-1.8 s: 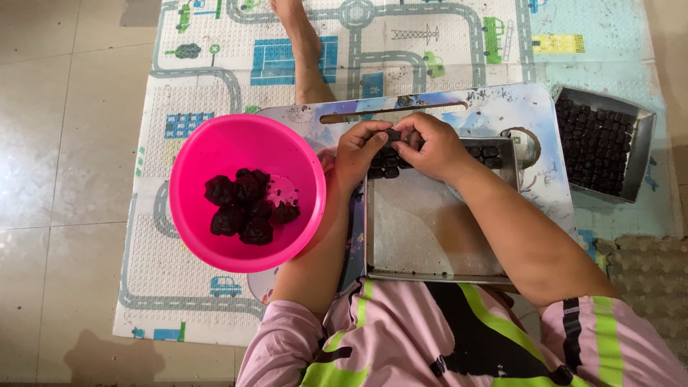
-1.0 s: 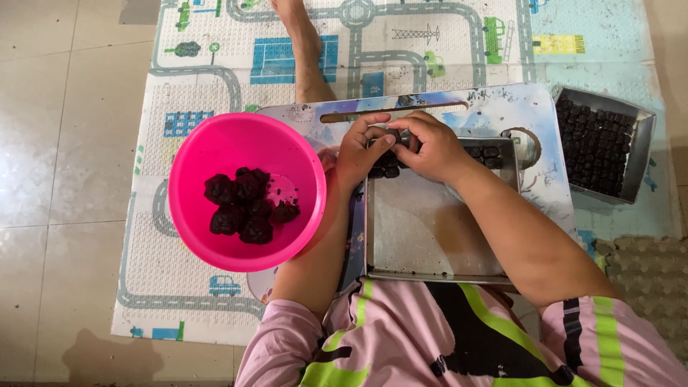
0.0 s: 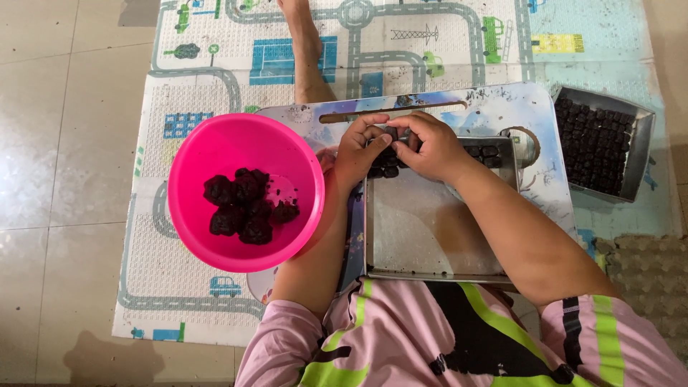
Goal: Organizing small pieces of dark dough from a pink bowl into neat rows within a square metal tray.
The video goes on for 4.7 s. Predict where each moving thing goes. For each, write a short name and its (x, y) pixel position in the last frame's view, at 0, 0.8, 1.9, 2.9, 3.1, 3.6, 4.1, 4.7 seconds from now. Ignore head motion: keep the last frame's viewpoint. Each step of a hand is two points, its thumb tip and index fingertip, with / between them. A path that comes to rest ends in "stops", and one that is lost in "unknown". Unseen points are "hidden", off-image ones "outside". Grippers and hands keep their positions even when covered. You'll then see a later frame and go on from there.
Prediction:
left hand: (386, 136)/(385, 118) (389, 137)/(387, 115) (390, 136)/(386, 114) (390, 134)/(389, 124) (389, 134)/(388, 127) (393, 136)/(394, 127) (391, 137)/(392, 133) (391, 140)/(389, 136)

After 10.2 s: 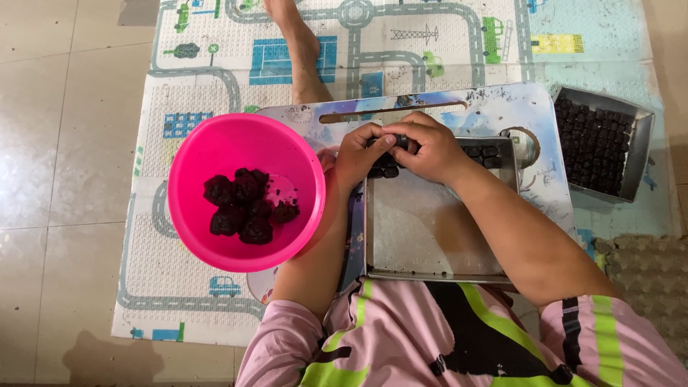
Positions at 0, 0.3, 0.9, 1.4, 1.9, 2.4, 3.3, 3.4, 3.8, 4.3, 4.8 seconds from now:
small dark dough piece: (400, 140) (399, 138) (400, 146) (397, 139) (386, 124) (404, 108) (391, 102) (391, 105) (391, 102) (399, 102) (482, 83)
left hand: (391, 137)/(390, 143) (389, 135)/(391, 144) (392, 143)/(393, 148) (389, 139)/(390, 143) (384, 132)/(386, 132) (398, 116)/(398, 112) (391, 113)/(386, 97) (393, 116)/(385, 96) (389, 113)/(386, 96) (394, 111)/(391, 96) (386, 111)/(388, 100)
right hand: (389, 144)/(383, 127) (391, 147)/(385, 129) (387, 149)/(383, 136) (389, 147)/(384, 129) (392, 129)/(385, 117) (409, 113)/(405, 105) (401, 109)/(396, 98) (402, 108)/(397, 100) (402, 106)/(394, 94) (403, 112)/(398, 94) (484, 103)/(486, 83)

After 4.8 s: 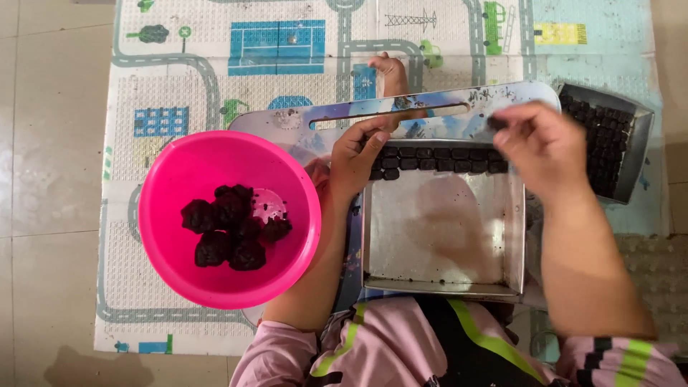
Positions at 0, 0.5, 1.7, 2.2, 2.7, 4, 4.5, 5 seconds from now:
small dark dough piece: (497, 124) (408, 177) (417, 180) stops
left hand: (383, 137)/(385, 123) (381, 133)/(386, 121) (379, 133)/(383, 123) (381, 134)/(386, 123) (289, 179)/(294, 174) (399, 130)/(404, 121) stops
right hand: (495, 139)/(499, 117) (412, 184)/(412, 172) (471, 164)/(475, 145) (438, 168)/(440, 142) (261, 236)/(248, 208) (295, 232)/(294, 232) (292, 239)/(291, 235) (296, 254)/(291, 234)

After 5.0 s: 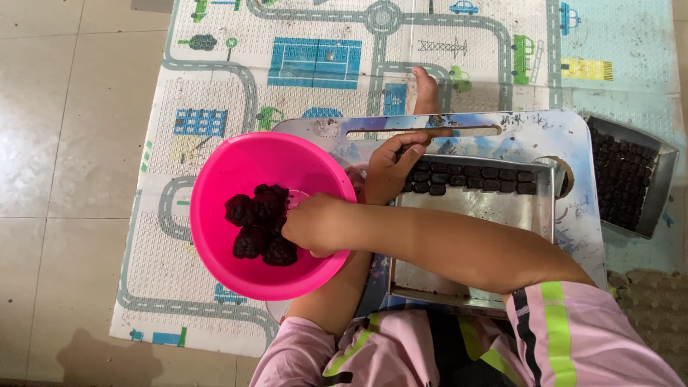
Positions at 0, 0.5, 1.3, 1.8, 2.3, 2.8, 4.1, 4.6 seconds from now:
right hand: (314, 255)/(310, 235) (307, 250)/(306, 233) (306, 232)/(311, 233) (298, 241)/(305, 240) (294, 242)/(281, 236) (284, 232)/(284, 230) (492, 143)/(477, 145) (514, 124)/(496, 117)

